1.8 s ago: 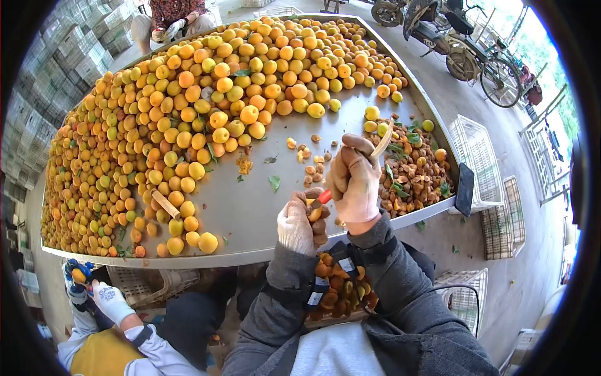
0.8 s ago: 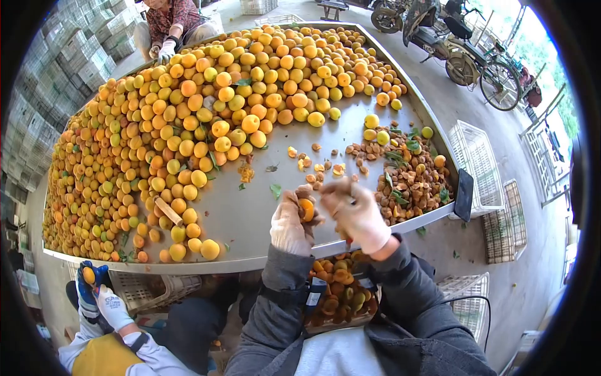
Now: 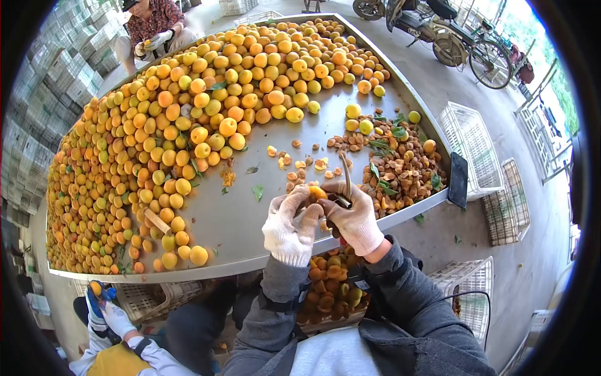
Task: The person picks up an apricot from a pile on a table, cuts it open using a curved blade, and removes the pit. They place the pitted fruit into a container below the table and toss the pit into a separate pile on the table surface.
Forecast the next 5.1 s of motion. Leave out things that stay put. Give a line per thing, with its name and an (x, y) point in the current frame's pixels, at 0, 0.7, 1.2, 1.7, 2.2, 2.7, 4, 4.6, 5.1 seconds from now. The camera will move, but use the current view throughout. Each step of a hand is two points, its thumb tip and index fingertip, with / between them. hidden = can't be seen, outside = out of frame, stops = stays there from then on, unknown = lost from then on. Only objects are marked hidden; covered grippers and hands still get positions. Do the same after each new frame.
curved knife with red handle: (347, 197) (349, 204) (342, 209) (336, 208) (336, 208) (358, 207) (313, 116) (294, 127) (282, 135)
cut orange apricot: (316, 193) (321, 202) (320, 202) (314, 204) (323, 210) hidden hidden hidden hidden
yellow-green apricot: (353, 111) (353, 111) (353, 111) (353, 111) (353, 111) (353, 111) (301, 130) (355, 120) hidden
left hand: (312, 205)/(302, 190) (321, 210)/(314, 195) (309, 214)/(316, 199) (303, 206)/(310, 199) (305, 203)/(309, 199) (297, 222)/(296, 209) (273, 184)/(271, 172) (259, 185)/(258, 172) (221, 185)/(222, 173)
right hand: (319, 200)/(321, 188) (325, 208)/(329, 204) (321, 206)/(326, 205) (316, 209)/(324, 204) (320, 214)/(320, 201) (346, 218)/(334, 208) (301, 131)/(296, 122) (357, 126)/(359, 113) (280, 142)/(283, 135)

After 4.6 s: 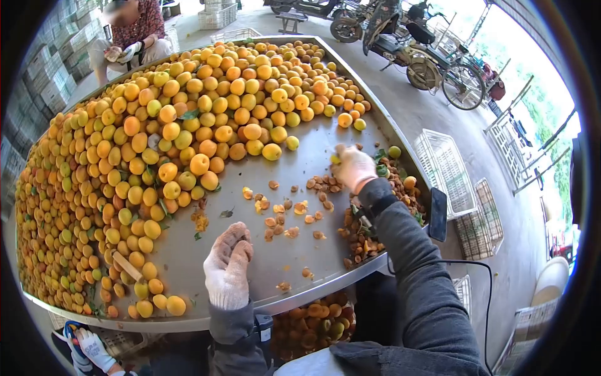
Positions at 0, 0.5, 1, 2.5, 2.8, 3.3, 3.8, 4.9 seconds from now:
curved knife with red handle: (276, 172) (260, 178) (298, 208) (169, 213) (165, 217) (173, 212) (151, 231) (133, 248)
left hand: (242, 245)/(239, 227) (199, 243)/(198, 227) (184, 244)/(182, 226) (193, 217)/(188, 206) (190, 219)/(184, 209) (196, 216)/(191, 206) (171, 229)/(168, 219) (149, 249)/(148, 237)
right hand: (340, 166)/(341, 152) (258, 186)/(261, 178) (282, 224)/(276, 208) (180, 127)/(192, 125) (204, 189)/(210, 179) (252, 96)/(266, 95) (163, 161)/(151, 142) (140, 157)/(139, 146)

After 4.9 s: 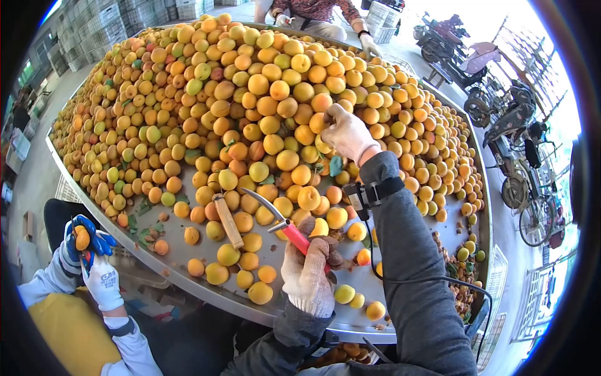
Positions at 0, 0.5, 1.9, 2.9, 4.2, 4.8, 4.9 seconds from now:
curved knife with red handle: (285, 226) (275, 228) (305, 231) (303, 236) (304, 233) (302, 230) (298, 230)
left hand: (318, 243)/(310, 224) (308, 242)/(301, 224) (334, 254)/(329, 233) (333, 256)/(320, 231) (335, 251)/(324, 227) (330, 250)/(322, 227) (328, 250)/(321, 229)
right hand: (328, 133)/(329, 120) (315, 165)/(303, 156) (321, 160)/(323, 158) (241, 180)/(240, 168) (275, 174)/(282, 166) (267, 175)/(264, 170) (273, 172)/(268, 163)

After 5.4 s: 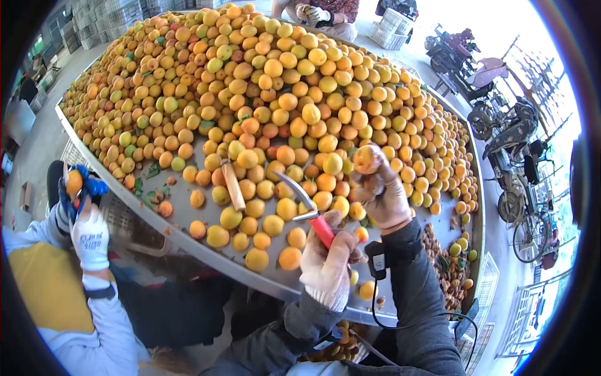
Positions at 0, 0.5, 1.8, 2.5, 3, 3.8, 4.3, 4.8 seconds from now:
curved knife with red handle: (314, 215) (392, 277) (341, 321) (348, 356) (352, 368) outside outside outside
blemished orange apricot: (366, 160) (390, 340) outside outside outside hidden hidden hidden
left hand: (345, 236)/(336, 216) (389, 307)/(385, 279) (339, 331)/(344, 322) (344, 365)/(353, 351) outside/(343, 369) outside outside outside
right hand: (384, 165)/(368, 147) (400, 336)/(391, 328) outside outside outside/(407, 375) unknown

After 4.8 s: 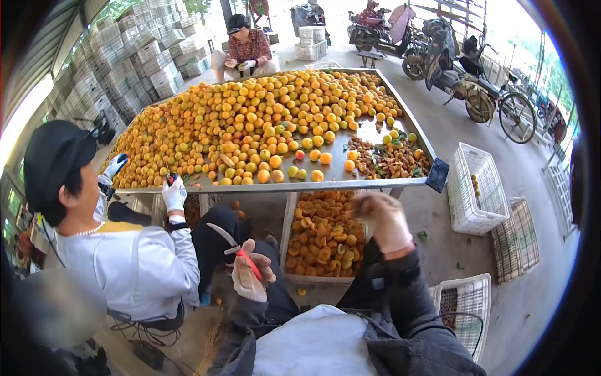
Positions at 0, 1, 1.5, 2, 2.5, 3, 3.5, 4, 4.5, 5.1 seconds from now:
curved knife with red handle: (238, 250) (368, 142) (390, 133) (396, 134) (349, 157) (333, 162) (327, 159) stops
round yellow-orange apricot: (317, 176) (317, 176) (317, 176) (317, 176) (324, 149) (316, 148) stops
greenish apricot with blush: (293, 171) (306, 162) (308, 154) (293, 162) (277, 172) stops
left hand: (238, 258)/(248, 242) (305, 164)/(305, 154) (314, 156)/(313, 149) (326, 155)/(316, 157) (322, 150)/(322, 145) (311, 146)/(317, 144) (310, 143)/(317, 144) (319, 146)/(317, 140) (320, 143)/(317, 138) (318, 143)/(320, 143)
right hand: (372, 201)/(360, 193) (368, 141)/(363, 142) (390, 133)/(385, 133) (399, 135)/(393, 139) (346, 160)/(346, 158) (328, 164)/(330, 165) (323, 162)/(325, 156) stops

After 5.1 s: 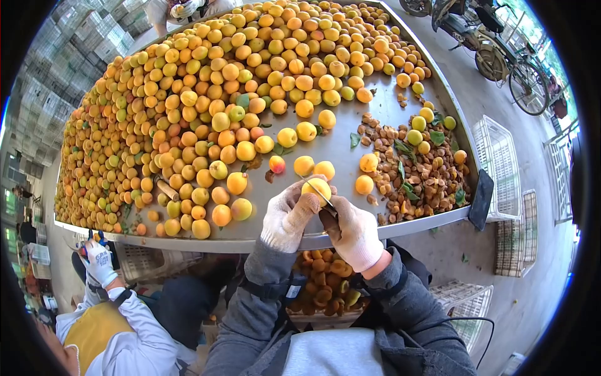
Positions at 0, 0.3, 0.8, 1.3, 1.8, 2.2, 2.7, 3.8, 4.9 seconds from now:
curved knife with red handle: (332, 208) (332, 211) (330, 213) (333, 209) (357, 197) (353, 194) (347, 206) (376, 189) (356, 204)
round yellow-orange apricot: (316, 192) (314, 195) (312, 194) (320, 192) (302, 185) (326, 193) (305, 194) (303, 193) (337, 221)
left hand: (320, 201)/(320, 177) (325, 210)/(317, 177) (324, 209)/(309, 172) (331, 200)/(317, 172) (315, 193)/(304, 165) (314, 186)/(324, 169) (318, 212)/(303, 172) (322, 205)/(302, 167) (318, 199)/(338, 193)
right hand: (325, 217)/(328, 203) (323, 222)/(325, 206) (321, 219)/(327, 208) (324, 220)/(326, 202) (340, 208)/(340, 195) (331, 207)/(336, 185) (332, 215)/(331, 199) (345, 210)/(345, 193) (341, 211)/(336, 200)

